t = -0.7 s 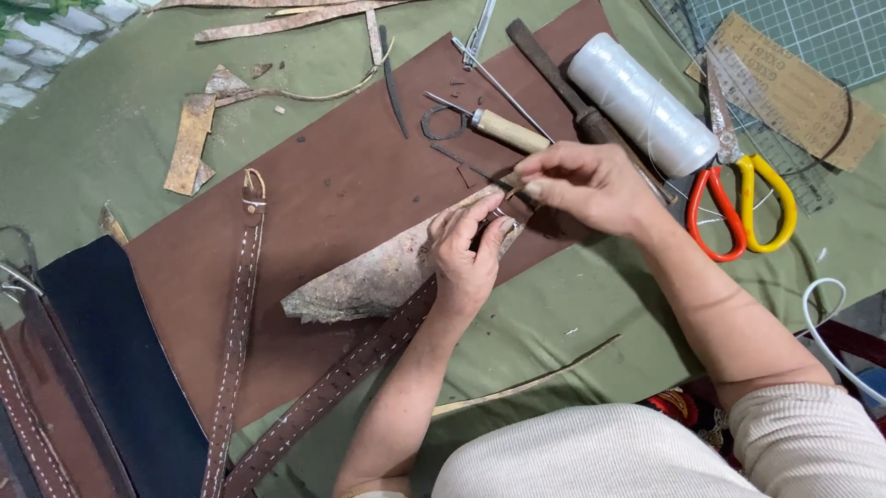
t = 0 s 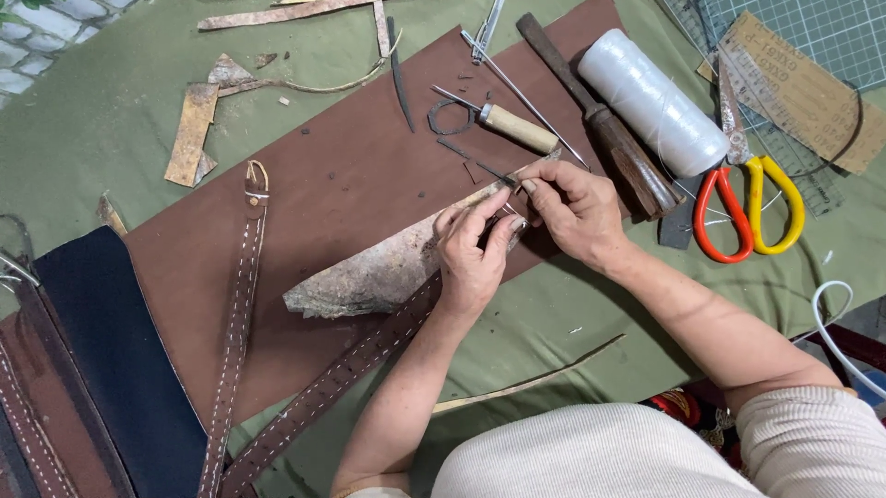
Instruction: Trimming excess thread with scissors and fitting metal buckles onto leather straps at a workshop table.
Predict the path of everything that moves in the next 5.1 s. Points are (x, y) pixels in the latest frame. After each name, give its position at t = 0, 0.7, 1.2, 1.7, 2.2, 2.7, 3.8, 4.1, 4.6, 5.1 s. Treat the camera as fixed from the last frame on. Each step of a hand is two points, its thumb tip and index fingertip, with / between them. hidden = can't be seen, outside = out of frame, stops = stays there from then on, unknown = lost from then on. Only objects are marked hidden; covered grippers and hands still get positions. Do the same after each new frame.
wide brown stitched leather strap with buckle: (363, 360) (363, 359) (367, 354) (367, 356) (365, 360) (366, 363) (364, 361) (360, 364) (387, 336) (387, 336)
left hand: (522, 217)/(506, 189) (515, 212)/(500, 186) (513, 209)/(496, 184) (501, 214)/(488, 188) (540, 239)/(510, 200) (533, 224)/(502, 191) (500, 261)/(465, 206) (456, 301)/(423, 271) (246, 424)/(233, 422) (240, 428)/(224, 425)
right hand: (529, 181)/(521, 179) (530, 172)/(520, 147) (554, 166)/(537, 163) (557, 154)/(540, 149) (566, 166)/(557, 153) (565, 173)/(554, 163) (527, 210)/(531, 217) (537, 201)/(558, 183) (554, 177)/(562, 186) (545, 168)/(556, 181)

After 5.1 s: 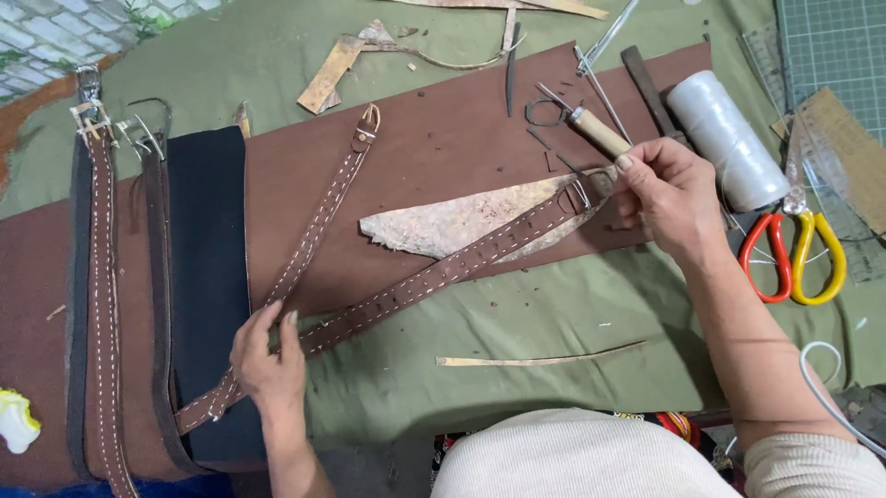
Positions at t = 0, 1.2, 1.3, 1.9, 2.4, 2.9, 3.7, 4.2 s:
narrow brown stitched leather strap with buckle: (305, 249) (305, 249) (305, 249) (305, 249) (292, 267) (319, 236) (311, 243) (324, 223)
left hand: (289, 313)/(279, 304) (475, 185)/(468, 182) (469, 188)/(463, 184) (410, 159)/(395, 145) (366, 137)/(344, 118) (333, 126)/(337, 114) (391, 129)/(373, 105) (482, 3)/outside
right hand: (621, 156)/(627, 170) (651, 147)/(639, 159) (654, 146)/(640, 157) (651, 145)/(636, 155) (649, 145)/(635, 154) (646, 145)/(638, 158) (644, 148)/(633, 154) (636, 151)/(631, 158)

